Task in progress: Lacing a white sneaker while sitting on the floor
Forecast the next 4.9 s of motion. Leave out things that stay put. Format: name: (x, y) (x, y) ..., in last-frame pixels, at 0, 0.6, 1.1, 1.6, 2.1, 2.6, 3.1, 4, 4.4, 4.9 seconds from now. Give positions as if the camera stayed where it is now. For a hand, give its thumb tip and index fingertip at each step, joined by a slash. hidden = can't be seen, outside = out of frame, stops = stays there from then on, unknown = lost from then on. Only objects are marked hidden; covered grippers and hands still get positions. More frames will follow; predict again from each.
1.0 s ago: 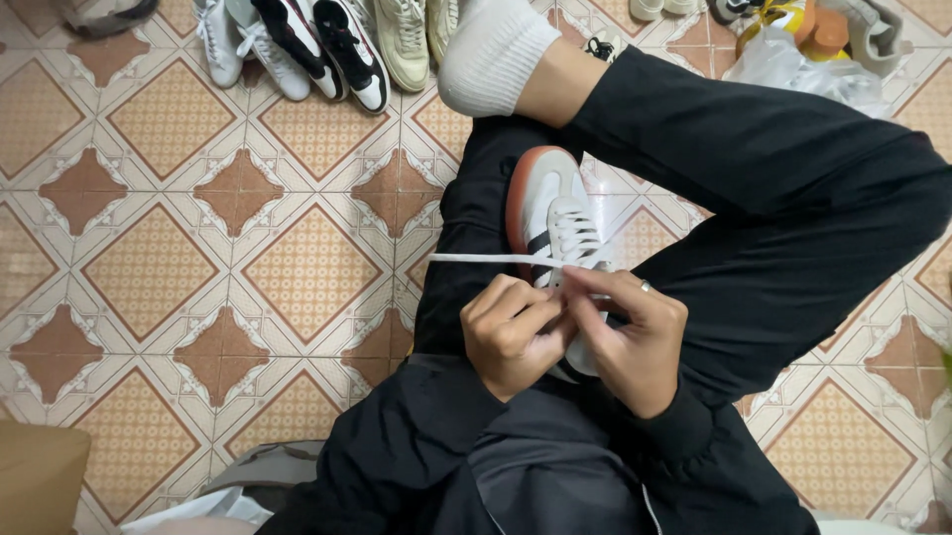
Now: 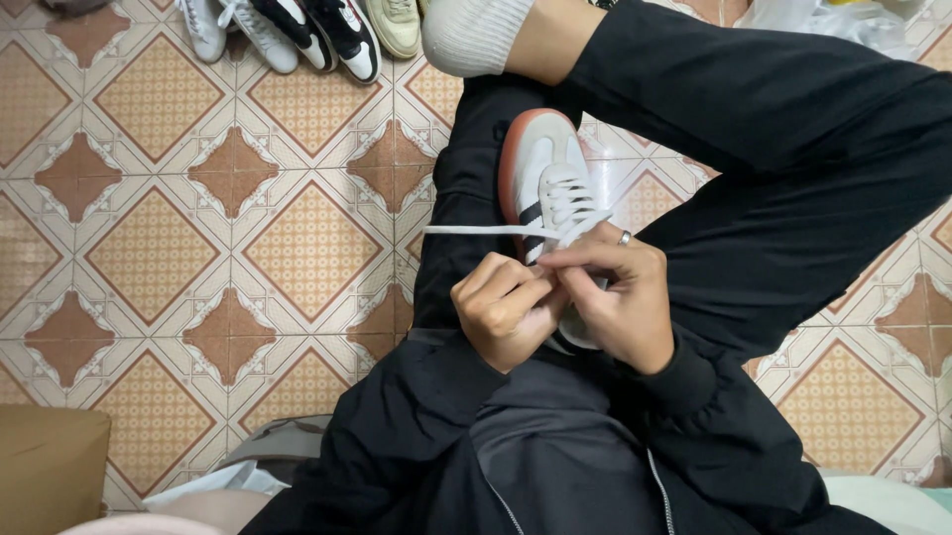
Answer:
left hand: (558, 260)/(547, 299) (558, 258)/(547, 296) (550, 254)/(551, 240) (558, 262)/(551, 238) (554, 263)/(547, 245) (545, 260)/(535, 248) (546, 263)/(550, 256) (546, 269)/(543, 256) (541, 268)/(542, 255) (528, 275)/(539, 255)
right hand: (561, 263)/(543, 259) (554, 264)/(535, 266) (550, 263)/(555, 229) (554, 274)/(563, 244) (567, 269)/(571, 253) (558, 272)/(555, 263) (565, 265)/(552, 262) (565, 262)/(565, 270) (558, 266)/(554, 263) (555, 265)/(550, 269)

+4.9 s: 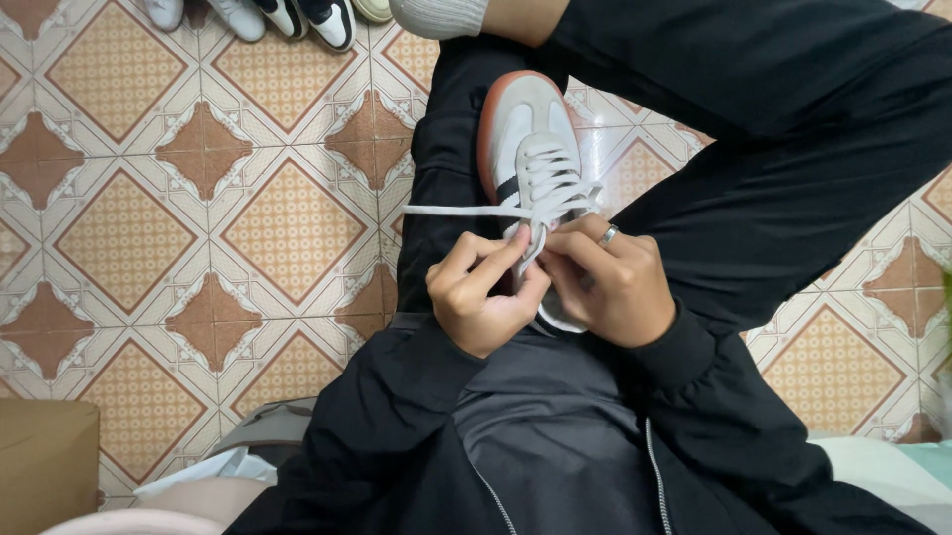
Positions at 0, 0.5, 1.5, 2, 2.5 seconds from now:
white shoelace: (546, 210) (552, 218) (556, 225) stops
left hand: (517, 253)/(529, 232) (520, 254)/(526, 235) (526, 259)/(521, 233) (536, 259)/(525, 230) (540, 258)/(528, 230)
right hand: (546, 242)/(541, 246) (658, 254)/(654, 267) (786, 241)/(783, 254) (707, 268)/(719, 239) (609, 289)/(612, 243)

